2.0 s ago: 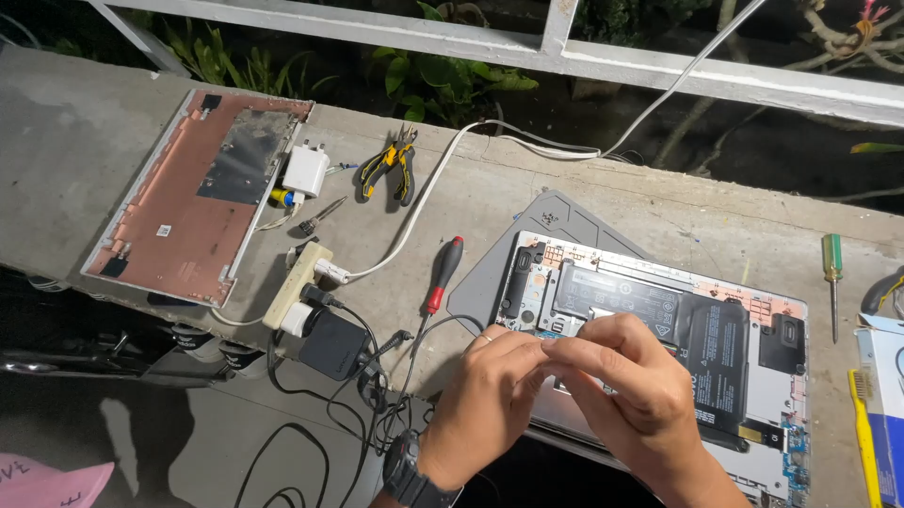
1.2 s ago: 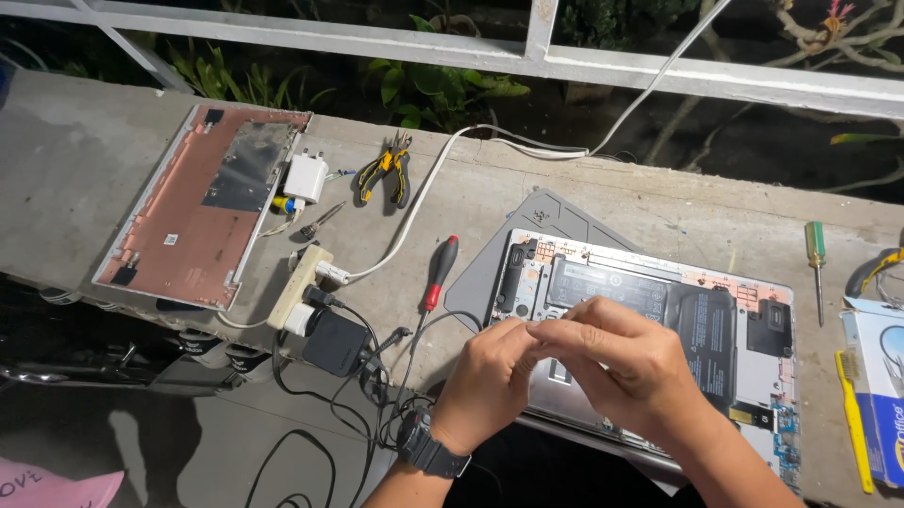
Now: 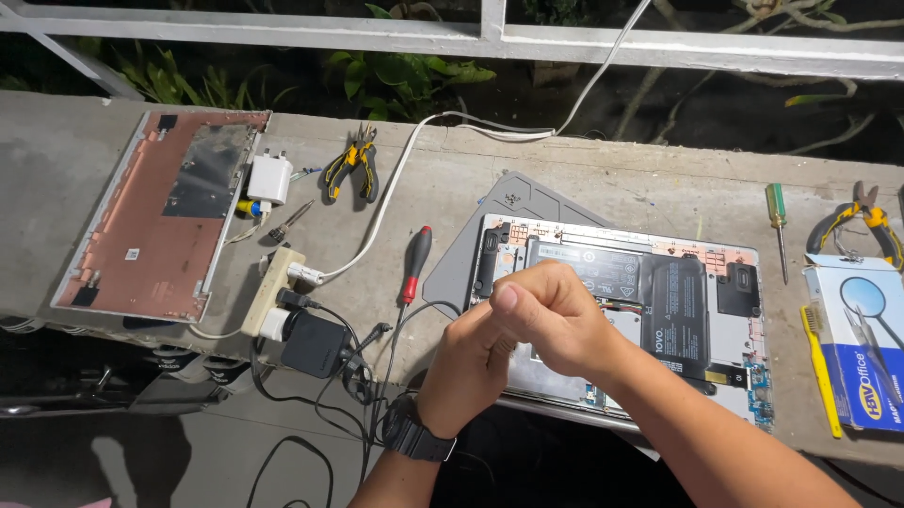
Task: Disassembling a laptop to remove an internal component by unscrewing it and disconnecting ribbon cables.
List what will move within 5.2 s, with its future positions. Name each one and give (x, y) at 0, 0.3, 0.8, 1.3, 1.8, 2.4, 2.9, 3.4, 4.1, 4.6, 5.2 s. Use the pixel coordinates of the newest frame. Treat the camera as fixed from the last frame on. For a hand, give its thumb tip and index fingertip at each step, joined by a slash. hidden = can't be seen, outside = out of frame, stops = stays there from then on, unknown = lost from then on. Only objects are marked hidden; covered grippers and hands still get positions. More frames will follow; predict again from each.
black precision screwdriver: hidden hidden hidden hidden hidden (524, 314) (537, 321) (579, 299) (595, 298) (552, 318) (521, 348)
left hand: (508, 326)/(527, 319) (499, 332)/(511, 327) (518, 327)/(522, 326) (533, 330)/(516, 326) (525, 330)/(528, 336) (524, 335)/(514, 341) (505, 346)/(506, 345) (514, 334)/(511, 338) (422, 273)/(450, 250) (467, 363)/(473, 349) (460, 356)/(469, 343)
right hand: (497, 290)/(544, 323) (489, 316)/(481, 365) (505, 319)/(500, 313) (518, 327)/(499, 310) (521, 336)/(501, 319) (520, 333)/(516, 325) (520, 338)/(522, 332) (551, 324)/(552, 292) (563, 322)/(573, 276) (537, 339)/(568, 278) (510, 363)/(520, 327)

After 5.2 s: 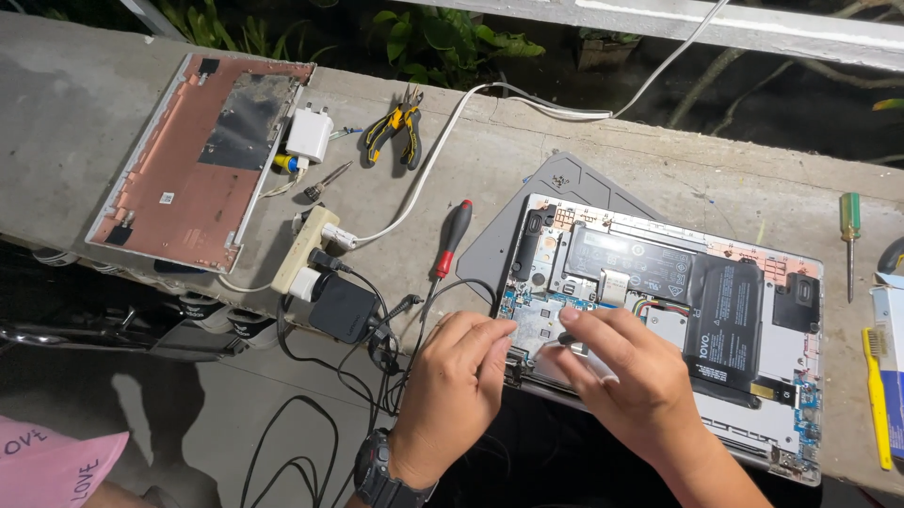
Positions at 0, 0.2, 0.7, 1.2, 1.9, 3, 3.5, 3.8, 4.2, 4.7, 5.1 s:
black precision screwdriver: (568, 337) hidden hidden hidden (575, 335) (575, 341) (606, 323) (677, 304) (699, 316) (686, 336) (679, 335)
left hand: (503, 339)/(512, 326) (547, 351)/(570, 310) (560, 339)/(554, 353) (581, 357)/(581, 321) (591, 353)/(578, 343) (549, 350)/(545, 346) (546, 346)/(542, 349) (506, 270)/(498, 277) (467, 254)/(486, 266) (582, 329)/(596, 319) (585, 336)/(608, 327)
right hand: (552, 352)/(572, 315) (569, 343)/(562, 331) (557, 335)/(550, 316) (581, 331)/(559, 311) (596, 336)/(567, 314) (547, 350)/(562, 336) (587, 338)/(581, 318) (638, 321)/(651, 285) (657, 337)/(734, 267) (653, 358)/(740, 298) (648, 355)/(724, 299)

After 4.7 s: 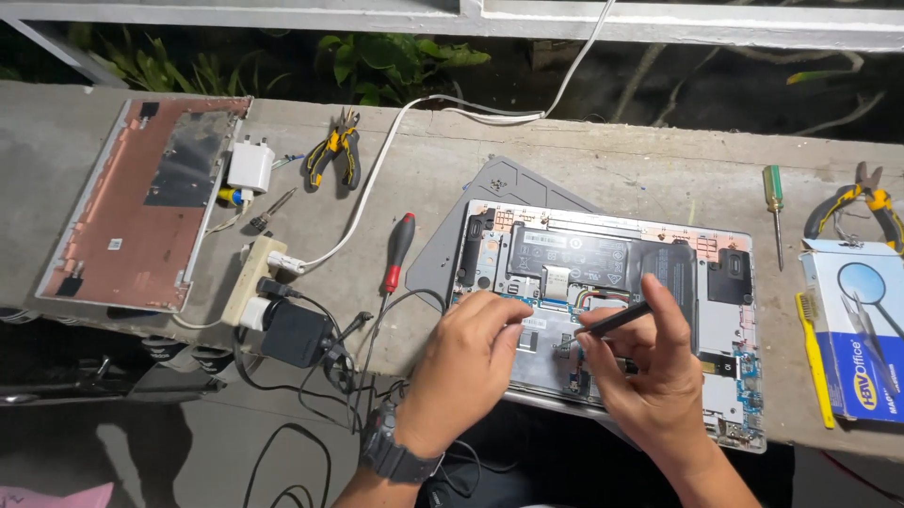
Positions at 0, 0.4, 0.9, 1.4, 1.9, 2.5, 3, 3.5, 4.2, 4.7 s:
black precision screwdriver: (610, 323) (604, 323) (595, 326) hidden hidden hidden hidden (583, 332) (603, 334) (778, 294)
left hand: (514, 327)/(527, 316) (519, 333)/(540, 322) (524, 334)/(540, 325) (576, 342)/(591, 330) (577, 341)/(573, 331) (572, 348)/(581, 344) (556, 350)/(553, 363) (553, 345)/(540, 344) stops
right hand: (586, 348)/(651, 281) (581, 345)/(636, 283) (585, 343)/(626, 293) (582, 333)/(569, 316) (577, 344)/(548, 323) (589, 343)/(566, 315) (587, 343)/(564, 328) (553, 343)/(562, 330) (566, 345)/(574, 328) (739, 326)/(753, 293)

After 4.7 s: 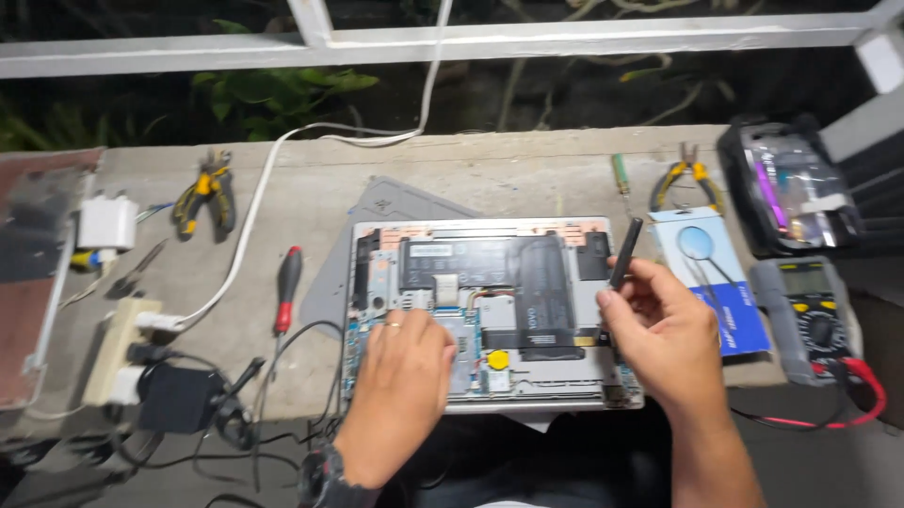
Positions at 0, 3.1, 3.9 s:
black precision screwdriver: (621, 264) (635, 282) (635, 282)
metal tweezers: (699, 275) (669, 292) (489, 407)
left hand: (448, 350)/(444, 353) (373, 330)/(381, 325) (419, 374)/(416, 334)
right hand: (604, 298)/(610, 266) (676, 327)/(669, 306) (516, 410)/(511, 399)

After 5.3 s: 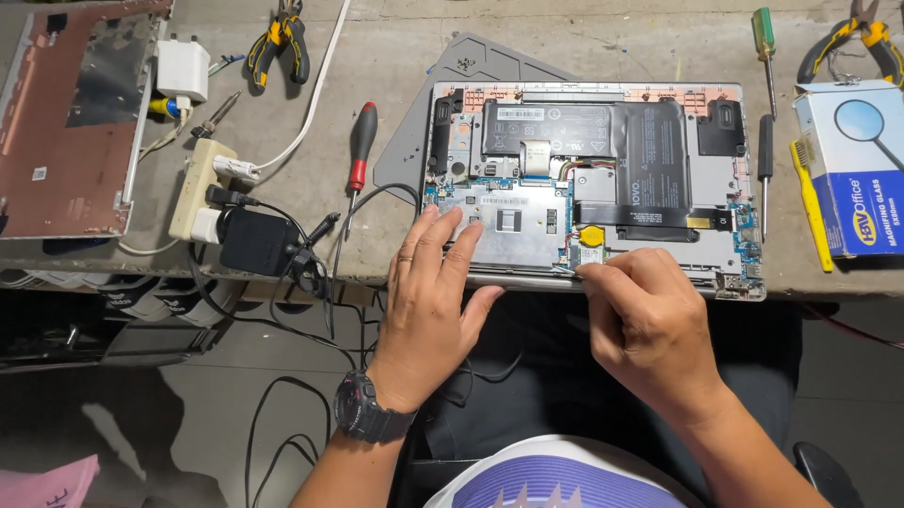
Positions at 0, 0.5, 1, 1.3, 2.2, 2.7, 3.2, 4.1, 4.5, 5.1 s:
metal tweezers: (568, 272) (564, 274) (560, 273) (553, 275) (555, 270) (583, 258) (632, 233) (643, 219) outside (791, 121)
left hand: (495, 284)/(479, 227) (496, 283)/(467, 215) (497, 283)/(452, 207) (497, 284)/(448, 207) (497, 286)/(449, 208) (494, 287)/(451, 209) (494, 283)/(450, 204) (501, 289)/(466, 198) (576, 278)/(557, 227) (595, 250)/(581, 228)
right hand: (607, 278)/(583, 275) (602, 279)/(583, 279) (597, 276)/(579, 274) (600, 277)/(578, 273) (599, 278)/(577, 273) (597, 274)/(582, 269) (604, 270)/(592, 261) (616, 268)/(609, 255) (827, 214)/(828, 183) (738, 231)/(726, 201)

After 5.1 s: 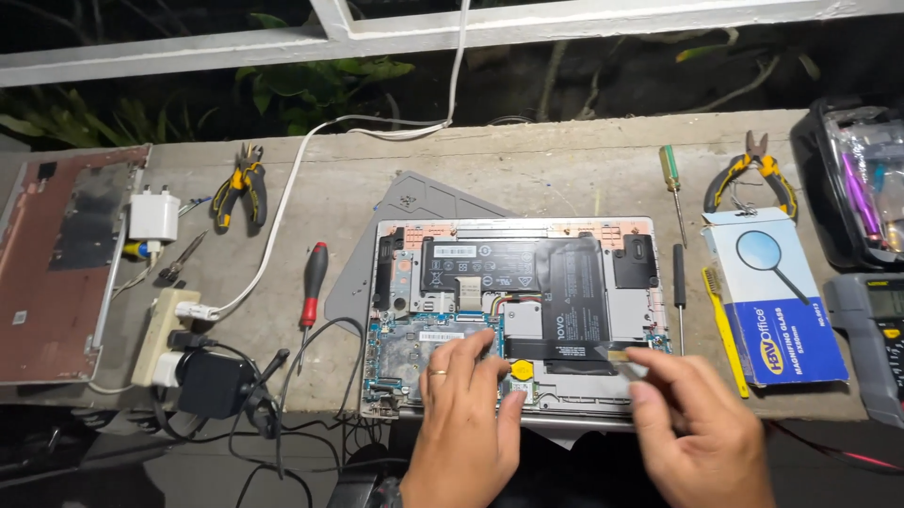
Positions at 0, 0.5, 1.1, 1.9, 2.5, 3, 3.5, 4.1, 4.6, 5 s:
black precision screwdriver: (679, 294) (679, 294) (679, 294) (679, 294) (696, 234) (488, 277) (446, 292) (449, 303) (437, 303) (428, 302)
metal tweezers: (621, 361) (551, 395) (707, 347) (678, 349) (658, 350) stops
left hand: (518, 396)/(506, 373) (503, 392)/(504, 387) (533, 413)/(498, 363) (542, 429)/(509, 375) (503, 444)/(494, 382) (393, 342)/(400, 315) (426, 316)/(443, 315) (434, 319)/(450, 310) (443, 309)/(450, 311) (441, 305)/(446, 305)
right hand: (640, 386)/(629, 354) (573, 409)/(562, 384) (721, 365)/(725, 346) (675, 281)/(674, 260) (701, 261)/(713, 230) (493, 304)/(510, 235) (463, 303)/(439, 266) (448, 307)/(434, 287) (432, 297)/(413, 287) (425, 311)/(388, 286)

